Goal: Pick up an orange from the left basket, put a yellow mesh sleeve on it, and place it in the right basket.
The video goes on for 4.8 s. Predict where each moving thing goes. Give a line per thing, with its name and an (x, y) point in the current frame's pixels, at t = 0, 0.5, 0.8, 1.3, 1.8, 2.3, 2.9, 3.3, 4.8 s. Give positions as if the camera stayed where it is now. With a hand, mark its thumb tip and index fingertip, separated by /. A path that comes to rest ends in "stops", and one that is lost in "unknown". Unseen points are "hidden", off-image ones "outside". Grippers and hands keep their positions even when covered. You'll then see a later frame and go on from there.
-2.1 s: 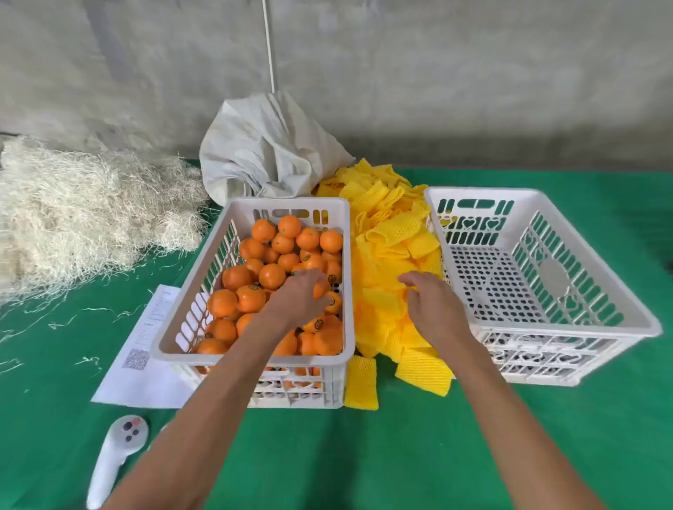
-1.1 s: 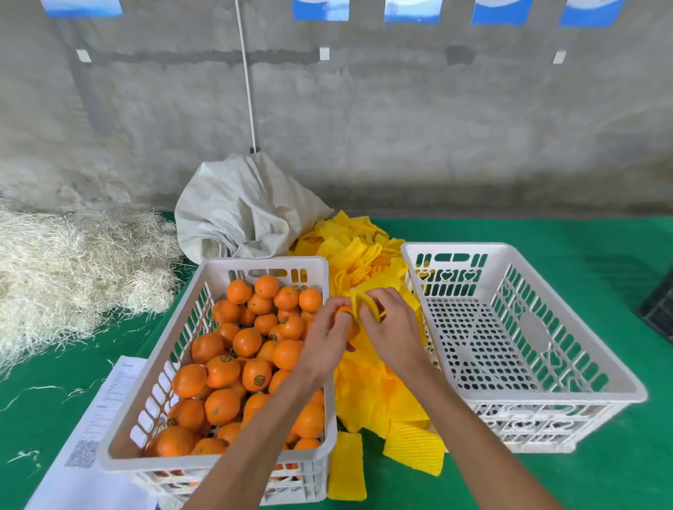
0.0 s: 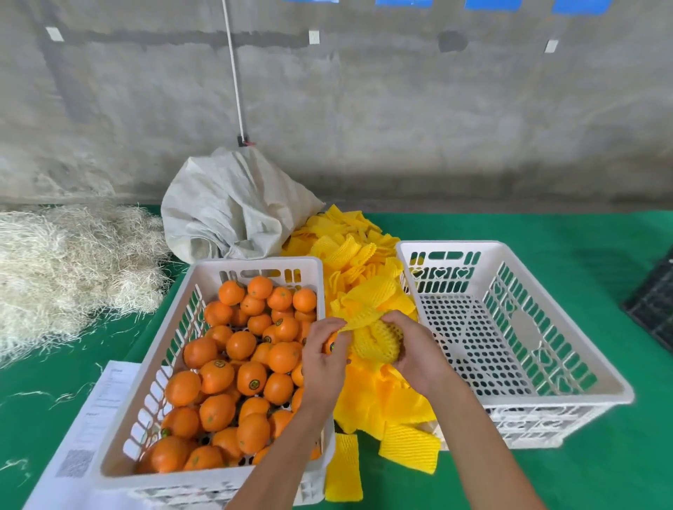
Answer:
orange: (332, 343) (342, 368) (335, 338) (390, 309) (388, 321) (365, 312) (425, 284) (467, 316) (448, 340)
yellow mesh sleeve: (373, 336) (378, 338) (397, 307) (390, 322) (405, 301) (368, 300) (420, 280) (462, 319) (450, 338)
left hand: (347, 330)/(349, 324) (350, 339)/(360, 350) (325, 337)/(340, 320) (389, 299)/(388, 294) (397, 313)/(383, 319) (373, 304)/(368, 328) (413, 320)/(414, 310) (357, 289)/(361, 290) (322, 300)/(330, 299)
right hand: (380, 317)/(371, 317) (382, 319)/(371, 312) (414, 282)/(401, 288) (396, 283)/(382, 294) (404, 284)/(408, 307) (384, 300)/(386, 299) (413, 280)/(427, 268) (452, 318)/(474, 309) (345, 302)/(355, 278)

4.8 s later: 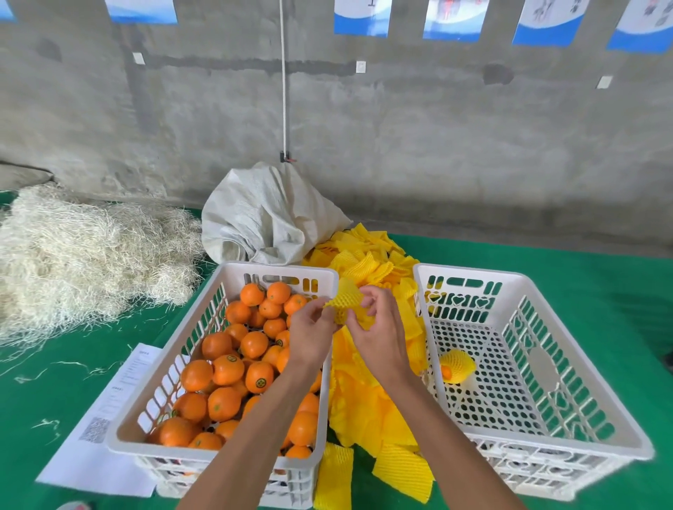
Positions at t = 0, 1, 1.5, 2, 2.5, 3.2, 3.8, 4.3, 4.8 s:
orange: (303, 428) (303, 428) (298, 428) (287, 311) (319, 302) (351, 319) (351, 302) (363, 301) (364, 299)
yellow mesh sleeve: (346, 298) (346, 325) (346, 321) (344, 321) (350, 316) (352, 309) (351, 309) (363, 309) (364, 312)
left hand: (328, 308)/(337, 308) (309, 331)/(316, 341) (317, 424)/(315, 406) (299, 315)/(287, 300) (324, 300)/(318, 295) (358, 308)/(367, 315) (330, 295)/(357, 299) (348, 288)/(364, 297) (352, 282)/(360, 285)
right hand: (350, 312)/(361, 290) (363, 303)/(356, 308) (366, 304)/(364, 309) (368, 303)/(358, 311) (374, 315)/(359, 297) (344, 331)/(358, 303) (346, 324)/(375, 295) (369, 322)/(376, 314) (374, 313)/(379, 315)

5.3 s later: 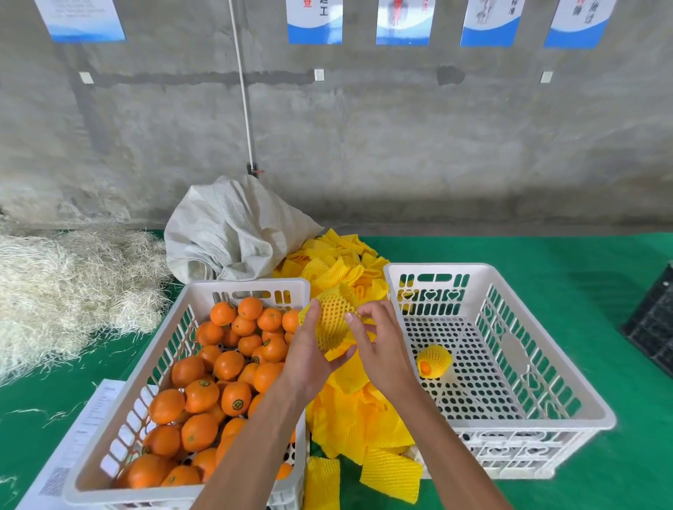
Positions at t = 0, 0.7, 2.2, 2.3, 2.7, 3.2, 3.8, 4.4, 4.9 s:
orange: (331, 319) (442, 318) hidden hidden hidden hidden hidden hidden hidden
yellow mesh sleeve: (331, 320) (446, 318) hidden hidden (410, 383) (410, 383) hidden hidden hidden
orange: hidden hidden hidden (267, 339) (314, 330) (306, 331) (311, 356) (346, 370) (345, 350)
yellow mesh sleeve: hidden hidden (326, 340) (324, 337) (325, 315) (332, 324) (346, 342) (347, 337) (349, 352)
left hand: (322, 299)/(331, 296) (376, 313)/(379, 311) unknown
right hand: (351, 315)/(353, 317) (422, 323)/(471, 299) (344, 323)/(343, 321) (344, 316)/(344, 315) (327, 309)/(325, 305) (333, 331)/(328, 316) (356, 324)/(343, 327) (363, 307)/(349, 319) (366, 318)/(358, 335)

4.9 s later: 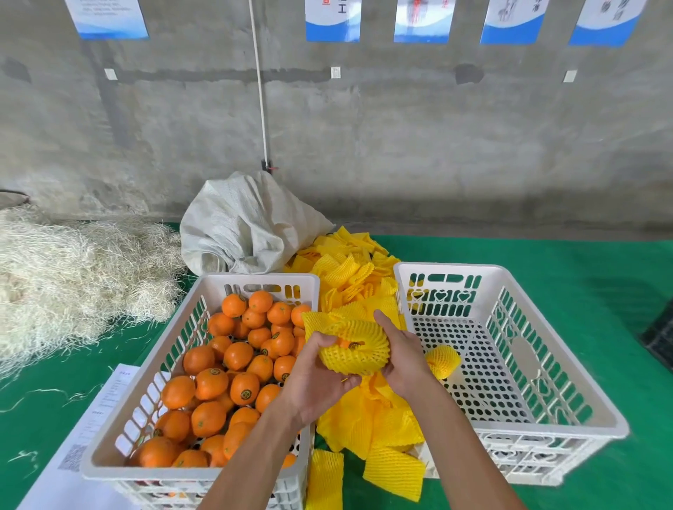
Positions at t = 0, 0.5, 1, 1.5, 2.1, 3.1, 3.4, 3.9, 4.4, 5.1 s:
orange: (351, 345) (351, 344) (348, 331) (334, 332) (338, 330) (383, 333) (406, 326) (435, 356) (464, 385) (464, 385)
yellow mesh sleeve: (354, 347) (350, 353) (343, 335) (331, 337) (338, 329) (383, 333) (406, 326) (436, 356) (465, 386) (465, 386)
left hand: (348, 339)/(363, 328) (337, 319)/(367, 338) (332, 318)/(348, 316) (313, 312)/(341, 324) (328, 318)/(322, 312) (378, 339)/(373, 314) (371, 326)/(366, 321) (313, 322)/(315, 322) (271, 399)/(268, 372) (270, 405)/(272, 376)
right hand: (373, 315)/(364, 331) (366, 316)/(363, 341) (364, 318)/(358, 312) (363, 312)/(362, 315) (348, 318)/(356, 316) (375, 319)/(385, 309) (391, 321)/(416, 307) (423, 337)/(452, 314) (322, 360)/(326, 331) (316, 348)/(314, 340)

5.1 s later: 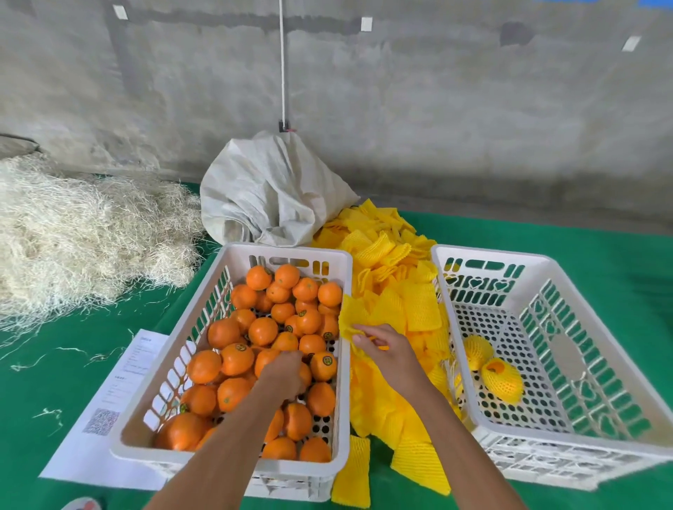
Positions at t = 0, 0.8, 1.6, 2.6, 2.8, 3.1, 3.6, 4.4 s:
orange: (298, 376) (352, 310) (346, 307) (358, 307) (360, 299) (368, 301) (382, 289) (527, 356)
yellow mesh sleeve: (356, 319) hidden (371, 299) (367, 293) (365, 287) (370, 291) (383, 286) (528, 356)
left hand: (297, 386)/(298, 355) (358, 307)/(363, 296) (360, 290)/(355, 295) (392, 311)/(351, 302) (382, 304)/(352, 285) (401, 311)/(374, 300) (395, 306)/(386, 295) (436, 320)/(435, 296)
right hand: (356, 337)/(352, 326) (371, 322)/(367, 307) (384, 319)/(386, 300) (409, 309)/(405, 298) (394, 317)/(399, 299) (421, 307)/(414, 287) (424, 316)/(414, 307) (459, 333)/(475, 309)

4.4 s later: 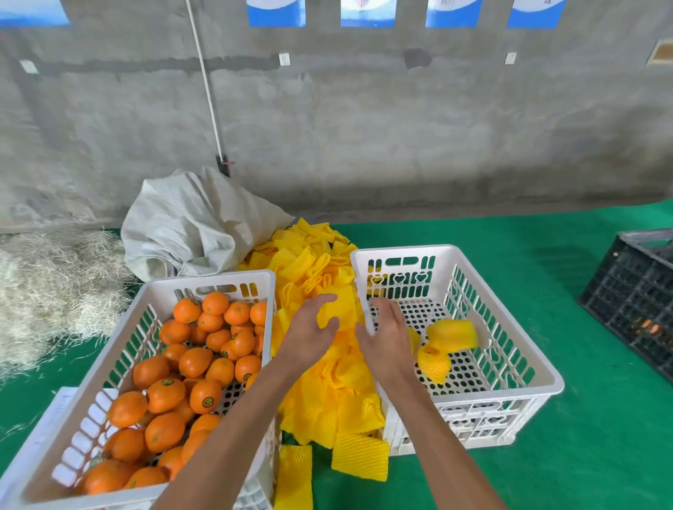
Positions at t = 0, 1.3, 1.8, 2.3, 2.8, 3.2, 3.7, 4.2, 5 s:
orange: hidden (156, 376) (264, 337) (285, 350) (276, 343) (285, 367) (299, 329) (314, 349) (271, 343)
yellow mesh sleeve: hidden (269, 329) (265, 306) (286, 316) (300, 322) (310, 340) (328, 312) (320, 322) (278, 319)
yellow mesh sleeve: hidden (227, 324) (209, 336) stops
left hand: (336, 315)/(335, 295) (175, 385)/(180, 371) (256, 323)/(263, 311) (283, 320)/(290, 327) (288, 333)/(281, 324) (291, 340)/(299, 335) (304, 327)/(309, 320) (305, 343)/(318, 327) (286, 324)/(256, 347)
right hand: (359, 323)/(371, 300) (272, 310)/(271, 301) (272, 305)/(272, 296) (292, 323)/(296, 309) (316, 322)/(309, 311) (313, 315)/(308, 319) (337, 299)/(337, 323) (310, 314)/(311, 334) (289, 312)/(293, 313)

